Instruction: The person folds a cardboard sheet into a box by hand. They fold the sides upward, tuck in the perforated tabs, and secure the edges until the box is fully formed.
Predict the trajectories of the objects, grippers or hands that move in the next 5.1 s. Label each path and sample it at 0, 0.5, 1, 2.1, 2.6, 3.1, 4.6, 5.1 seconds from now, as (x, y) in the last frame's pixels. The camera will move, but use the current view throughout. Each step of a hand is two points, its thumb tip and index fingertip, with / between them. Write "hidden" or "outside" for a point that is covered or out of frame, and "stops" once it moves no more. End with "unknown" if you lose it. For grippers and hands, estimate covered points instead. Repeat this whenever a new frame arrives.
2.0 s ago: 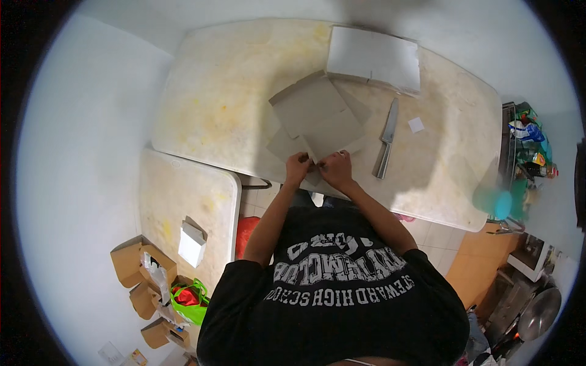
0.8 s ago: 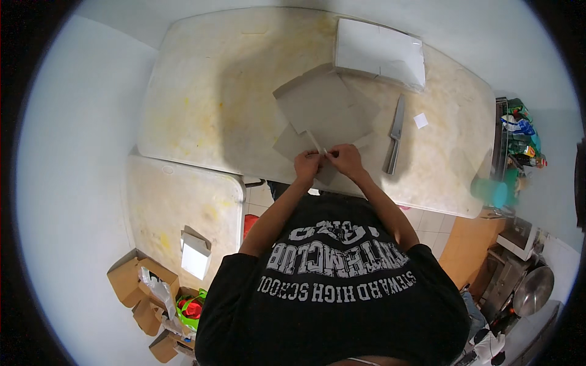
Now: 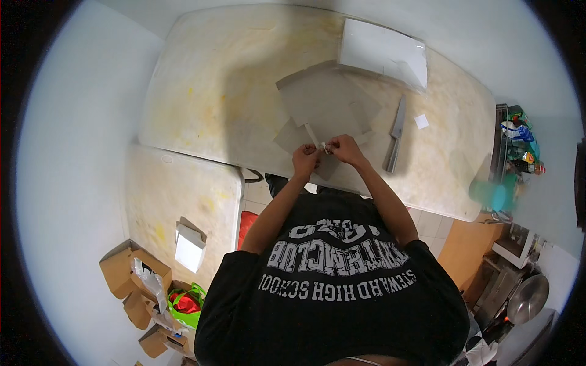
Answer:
brown cardboard box blank: (322, 110) (323, 110) (324, 109) (325, 108) (326, 106) (326, 110) (328, 121) (328, 115)
left hand: (322, 147)/(316, 146) (322, 147)/(317, 145) (318, 145)/(319, 143) (318, 143)/(316, 140) (320, 145)/(318, 139) (322, 156)/(330, 144) (328, 157)/(333, 155) (337, 143)/(340, 141)
right hand: (328, 147)/(330, 145) (329, 145)/(324, 141) (326, 146)/(324, 140) (325, 145)/(324, 139) (327, 142)/(331, 140) (332, 155)/(334, 148) (337, 156)/(338, 155) (349, 143)/(349, 137)

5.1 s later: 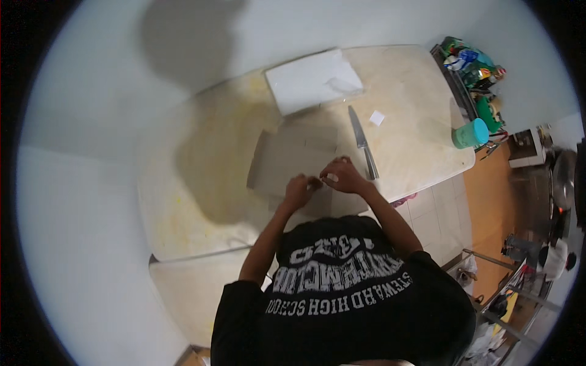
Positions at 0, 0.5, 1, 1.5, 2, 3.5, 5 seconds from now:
brown cardboard box blank: (296, 167) (289, 167) (288, 168) (290, 172) (289, 179) (292, 197) (287, 201)
left hand: (317, 184)/(318, 181) (315, 177)/(316, 173) (317, 175)/(317, 173) (317, 185)/(319, 183) (315, 203)/(318, 194) (319, 177)/(320, 173) (320, 178)/(322, 182)
right hand: (326, 179)/(323, 174) (327, 175)/(327, 172) (326, 171)/(325, 170) (328, 183)/(327, 181) (331, 193)/(328, 191) (331, 169)/(328, 167) (325, 174)/(325, 172)

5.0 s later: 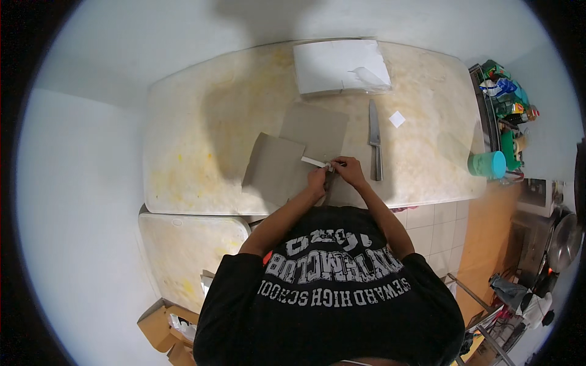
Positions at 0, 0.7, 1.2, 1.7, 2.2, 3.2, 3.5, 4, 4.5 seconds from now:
left hand: (327, 162)/(328, 166) (328, 161)/(328, 167) (326, 160)/(327, 163) (326, 154)/(323, 152) (325, 152)/(323, 151) (326, 154)/(322, 153) (329, 153)/(325, 150) (323, 153)/(318, 150) (325, 157)/(327, 148)

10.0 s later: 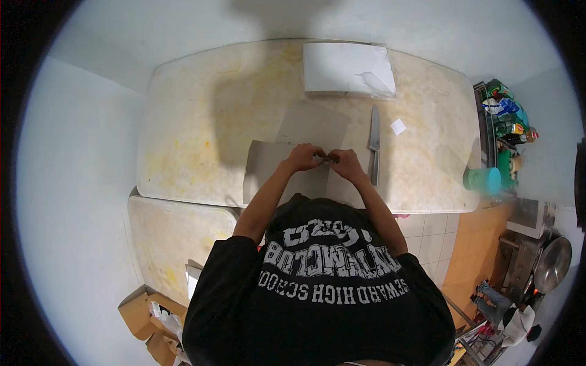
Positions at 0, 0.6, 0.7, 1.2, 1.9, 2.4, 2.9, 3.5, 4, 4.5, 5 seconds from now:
brown cardboard box blank: (289, 177) (288, 175) (286, 174) (287, 173) (286, 172) (284, 176) (283, 173) (283, 173) (284, 172) (290, 172) (294, 163)

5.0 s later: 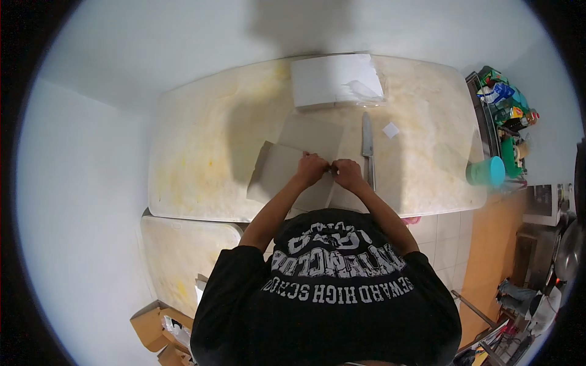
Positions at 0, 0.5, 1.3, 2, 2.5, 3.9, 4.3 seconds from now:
brown cardboard box blank: (293, 177) (288, 177) (296, 168) (292, 162) (292, 162) (288, 166) (289, 174)
left hand: (323, 167)/(324, 167) (321, 169)/(323, 168) (299, 206)/(305, 195) (294, 182)/(292, 180) (296, 184)/(294, 182) (291, 189)/(289, 186) (301, 186)/(300, 180)
right hand: (335, 170)/(334, 168) (335, 173)/(335, 171) (345, 180)/(343, 180) (314, 178)/(308, 177) (310, 181)/(306, 179) (296, 181)/(296, 179) (301, 184)/(307, 185)

